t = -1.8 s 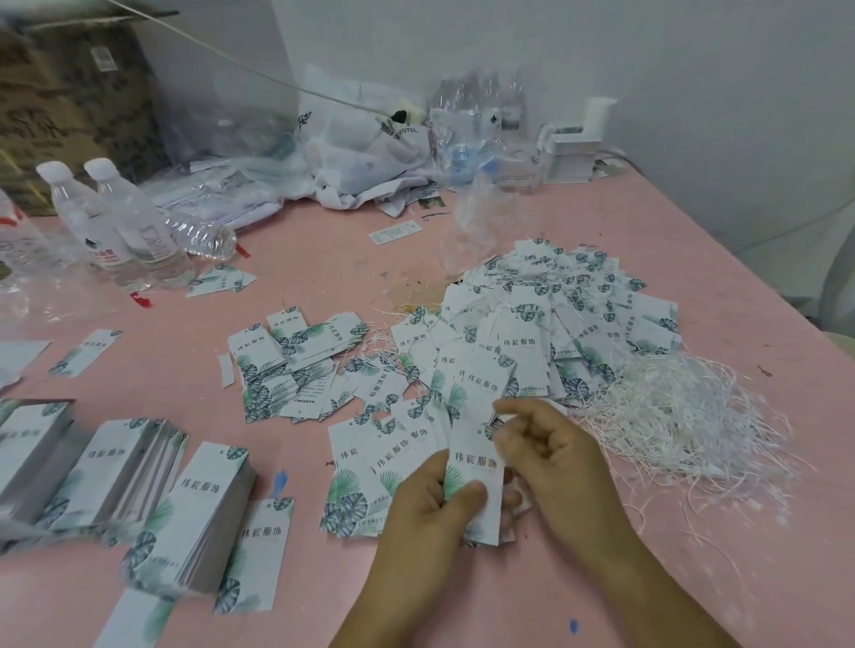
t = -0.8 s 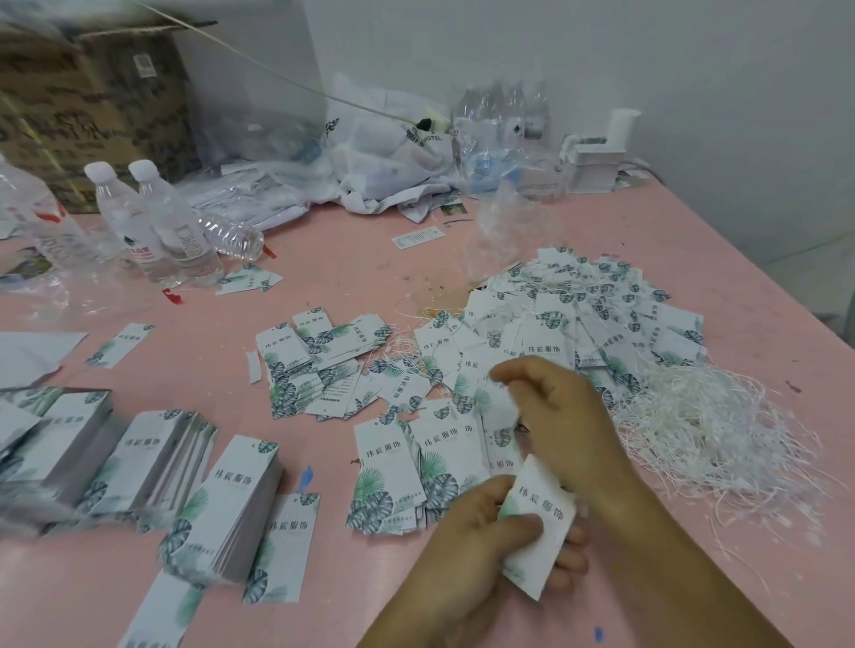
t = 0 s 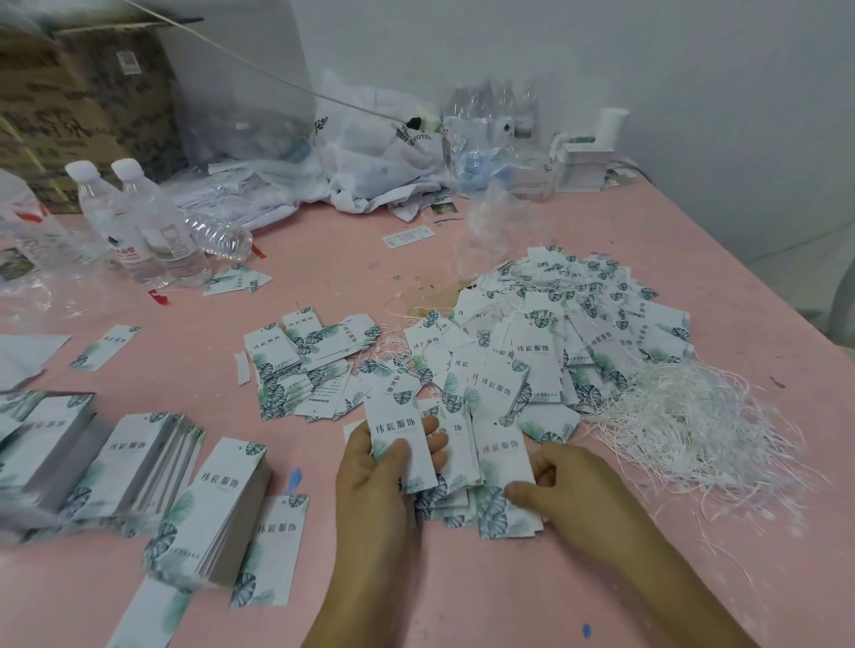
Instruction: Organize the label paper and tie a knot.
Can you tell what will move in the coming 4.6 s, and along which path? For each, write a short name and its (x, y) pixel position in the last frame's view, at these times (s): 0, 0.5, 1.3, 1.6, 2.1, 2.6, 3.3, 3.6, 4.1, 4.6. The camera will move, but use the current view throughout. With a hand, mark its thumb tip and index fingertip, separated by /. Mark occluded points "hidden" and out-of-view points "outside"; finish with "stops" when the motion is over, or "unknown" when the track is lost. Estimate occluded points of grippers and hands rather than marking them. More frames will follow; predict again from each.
white leaf-print tag: (402, 444) (435, 454) (440, 463) (431, 460) (403, 458) (348, 446) (353, 443) (362, 443) (361, 444) (369, 444)
white leaf-print tag: hidden hidden hidden hidden hidden hidden (395, 515) (404, 530) (410, 534) (422, 523)
white leaf-print tag: (505, 478) (516, 462) (519, 440) (526, 465) (513, 453) (500, 454) stops
left hand: (408, 445)/(412, 407) (441, 459)/(428, 414) (462, 467)/(450, 423) (433, 451)/(442, 419) (384, 428)/(416, 414) (328, 421)/(370, 406) (328, 413)/(378, 404) (331, 411)/(388, 405) (338, 411)/(390, 404) (346, 414)/(394, 407)
right hand: (504, 488)/(526, 488) (529, 471)/(520, 480) (537, 451)/(534, 445) (547, 449)/(548, 456) (518, 479)/(519, 462) (395, 535)/(382, 490) (408, 535)/(401, 522) (421, 563)/(413, 556) (433, 574)/(415, 557) (448, 529)/(437, 517)

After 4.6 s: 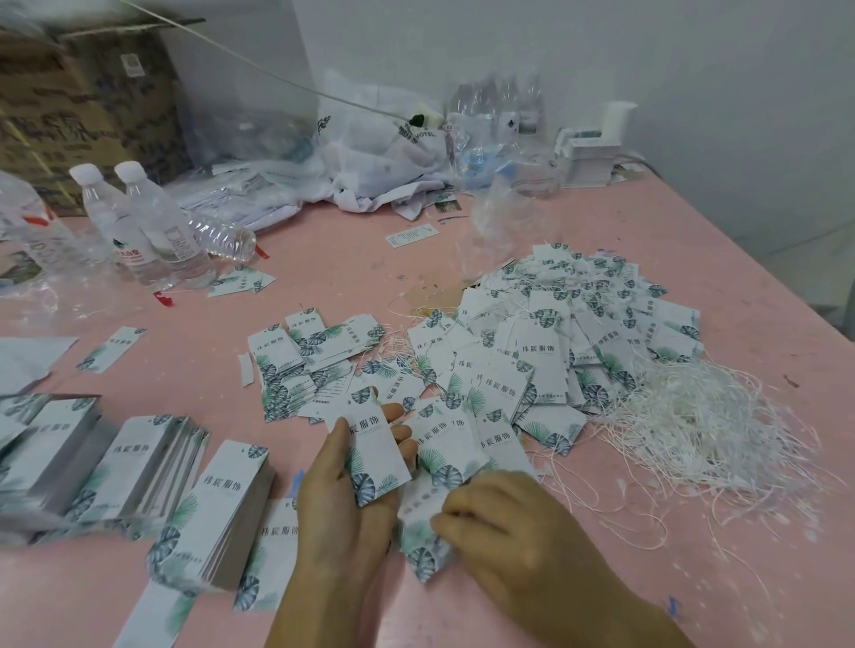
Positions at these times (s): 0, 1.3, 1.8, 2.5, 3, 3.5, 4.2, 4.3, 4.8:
white leaf-print tag: (425, 528) (460, 493) (475, 504) (515, 545) (506, 542) (508, 543) (506, 538) stops
thin white string: hidden hidden hidden hidden (567, 467) (570, 465) (524, 459) (526, 451) (548, 449)
left hand: (348, 417)/(396, 410) (456, 455)/(478, 434) (465, 458)/(466, 428) (523, 498)/(523, 465) (506, 494)/(508, 465) (514, 497)/(509, 467) (509, 493)/(508, 463) (514, 495)/(508, 463) (501, 489)/(505, 460)
right hand: (452, 534)/(440, 521) (574, 432)/(568, 430) (538, 477)/(524, 461) (543, 500)/(543, 492) (597, 456)/(584, 453) (593, 458)/(598, 486) (526, 461)/(517, 450) (527, 456)/(523, 453) (558, 455)/(547, 447)

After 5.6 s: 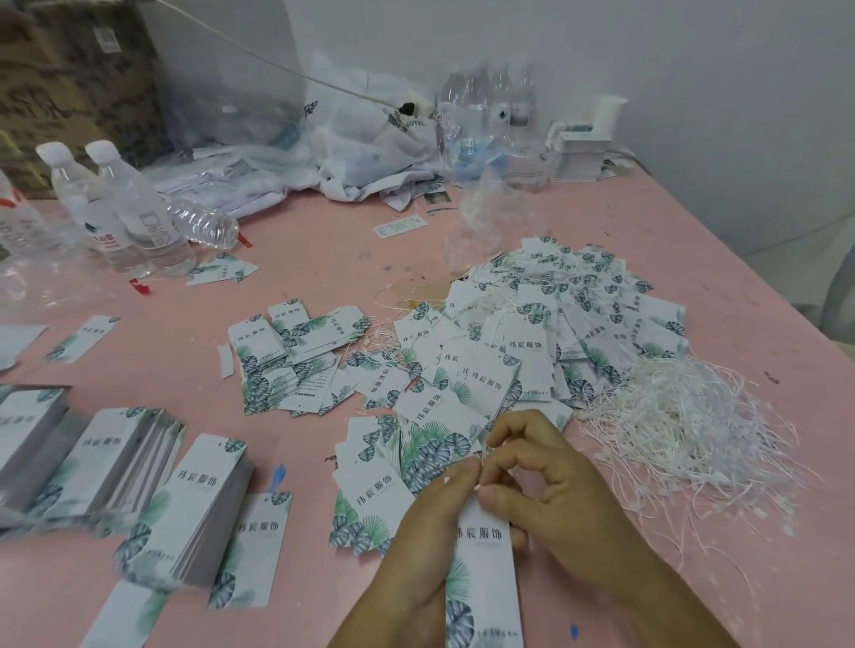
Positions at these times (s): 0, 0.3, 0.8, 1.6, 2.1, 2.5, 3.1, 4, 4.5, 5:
white leaf-print tag: hidden hidden hidden hidden hidden hidden (452, 501) (450, 513) (440, 484) (429, 484)
white leaf-print tag: (484, 575) (477, 552) (463, 537) (486, 570) (485, 577) (496, 559) (488, 534) (495, 529) (473, 548) (485, 534)
thin white string: (478, 485) (484, 470) (504, 453) (487, 475) (484, 466) (506, 444) (481, 462) (480, 453) (480, 460) (480, 465)
left hand: (489, 459)/(511, 487) (487, 459)/(490, 472) (463, 444)/(470, 457) (509, 481)/(514, 487) (501, 480)/(517, 482) (483, 504)/(504, 455) (491, 472)/(477, 434) (474, 466)/(474, 443) (488, 483)/(485, 448) (476, 461)/(463, 443)
right hand: (478, 493)/(482, 489) (497, 492)/(507, 490) (578, 418)/(587, 415) (491, 483)/(483, 469) (493, 483)/(481, 472) (519, 444)/(511, 443) (485, 464)/(483, 468) (489, 461)/(490, 464) (482, 481)/(495, 482) (514, 476)/(512, 467)

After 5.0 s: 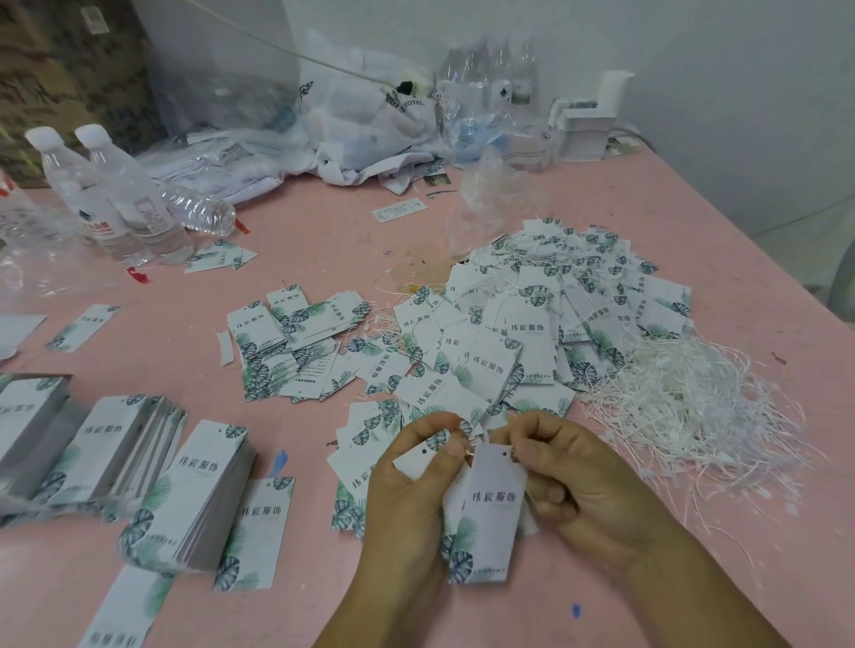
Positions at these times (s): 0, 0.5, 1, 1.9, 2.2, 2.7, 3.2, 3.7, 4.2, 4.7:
white leaf-print tag: (430, 468) (456, 499) (473, 513) (476, 511) (481, 508) (481, 511) (464, 493) (452, 489) (470, 471) (480, 483)
white leaf-print tag: (486, 516) (513, 564) (524, 569) (530, 562) (541, 560) (542, 563) (509, 526) (495, 492) (499, 468) (499, 493)
thin white string: (481, 448) (480, 447) (481, 453) hidden hidden (487, 439) (505, 446) (505, 431) (521, 424) (490, 448)
left hand: (477, 444)/(464, 426) (489, 449)/(470, 427) (471, 492)/(462, 451) (461, 458)/(490, 449) (489, 465)/(509, 444) (490, 455)/(491, 458) (414, 416)/(428, 420) (423, 421)/(419, 411) (452, 451)/(439, 425) (472, 445)/(469, 434)
right hand: (516, 459)/(514, 450) (480, 468)/(481, 448) (485, 456)/(485, 460) (481, 461)/(489, 460) (487, 459)/(490, 444) (490, 460)/(489, 449) (535, 428)/(510, 413) (536, 427)/(534, 412) (584, 409)/(582, 395) (514, 448)/(499, 430)

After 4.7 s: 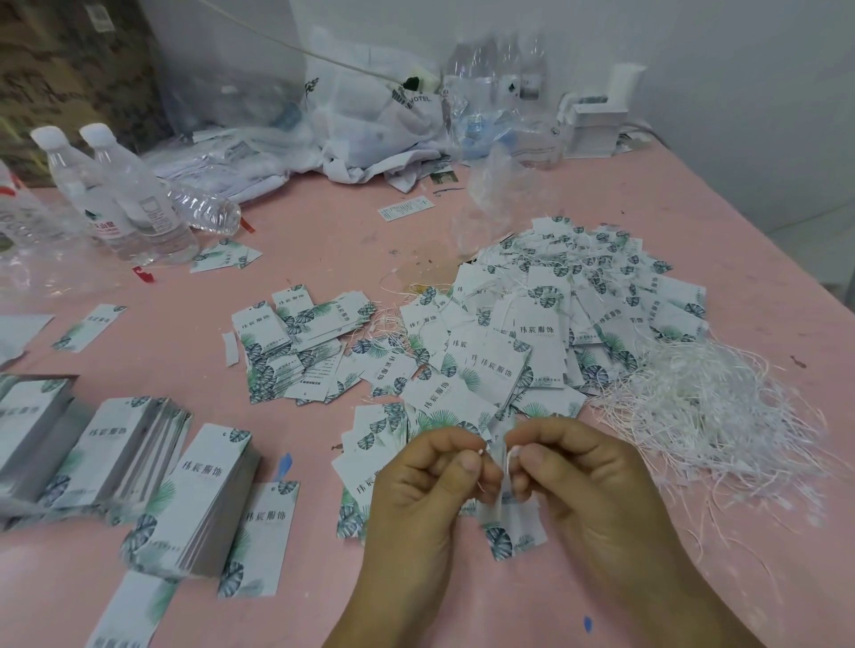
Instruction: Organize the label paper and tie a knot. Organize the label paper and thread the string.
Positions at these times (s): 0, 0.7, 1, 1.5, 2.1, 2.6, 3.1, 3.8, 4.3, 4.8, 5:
white leaf-print tag: (489, 494) (490, 507) (490, 510) (492, 513) (483, 496) hidden hidden hidden hidden hidden hidden
white leaf-print tag: (509, 505) (507, 509) (507, 512) (508, 517) (507, 487) (497, 478) (489, 470) (529, 414) (544, 317) stops
thin white string: (500, 457) (501, 463) (502, 465) (501, 470) (471, 458) (427, 433) (390, 411) hidden hidden hidden hidden
white leaf-print tag: hidden hidden hidden hidden hidden hidden hidden (450, 405) (450, 405) (469, 411) (494, 391)
white leaf-print tag: hidden hidden hidden hidden hidden hidden hidden (357, 476) (357, 476) (393, 501) (395, 505)
left hand: (481, 455)/(478, 442) (488, 466)/(492, 458) (492, 466)/(499, 461) (502, 478)/(504, 469) (470, 441)/(473, 442) unknown
right hand: (525, 458)/(508, 438) (509, 471)/(509, 451) (508, 469)/(505, 458) (508, 467)/(497, 457) (498, 470)/(493, 403) unknown

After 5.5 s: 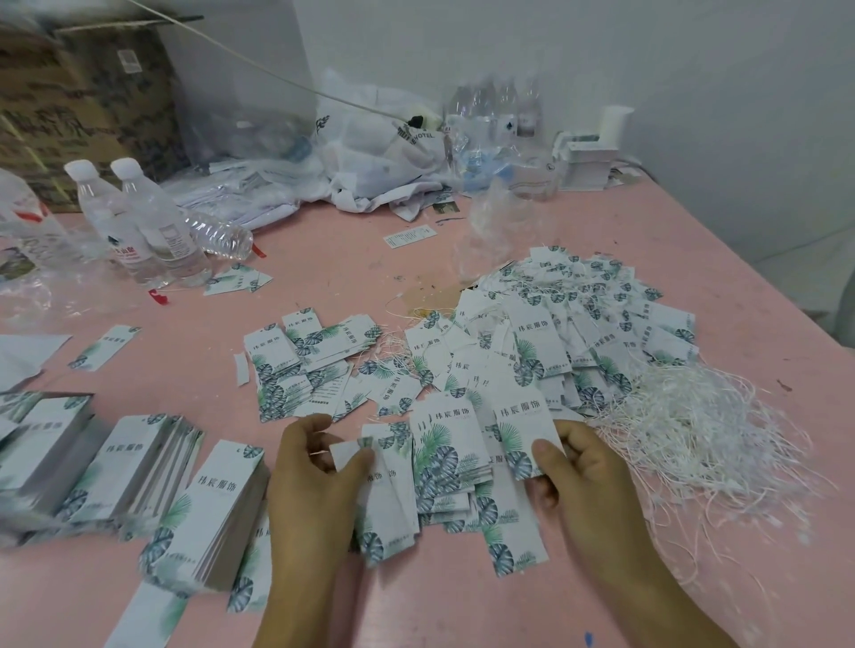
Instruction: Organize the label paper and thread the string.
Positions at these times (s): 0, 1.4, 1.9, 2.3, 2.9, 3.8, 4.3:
white leaf-print tag: (526, 430) (479, 519) (487, 533) (484, 548) (451, 527) (471, 534) (479, 540)
thin white string: hidden (551, 458) (556, 437) (481, 487) (509, 460) (495, 482) (489, 476)
left hand: (369, 450)/(337, 421) (492, 480)/(470, 428) (501, 486)/(490, 457) (506, 477)/(493, 462) (467, 466)/(441, 446) (492, 485)/(466, 446) (487, 481)/(478, 452)
right hand: (531, 443)/(518, 434) (556, 467)/(562, 467) (547, 434)/(547, 451) (487, 487)/(482, 494) (547, 445)/(550, 444) (491, 493)/(479, 467) (494, 494)/(492, 492)

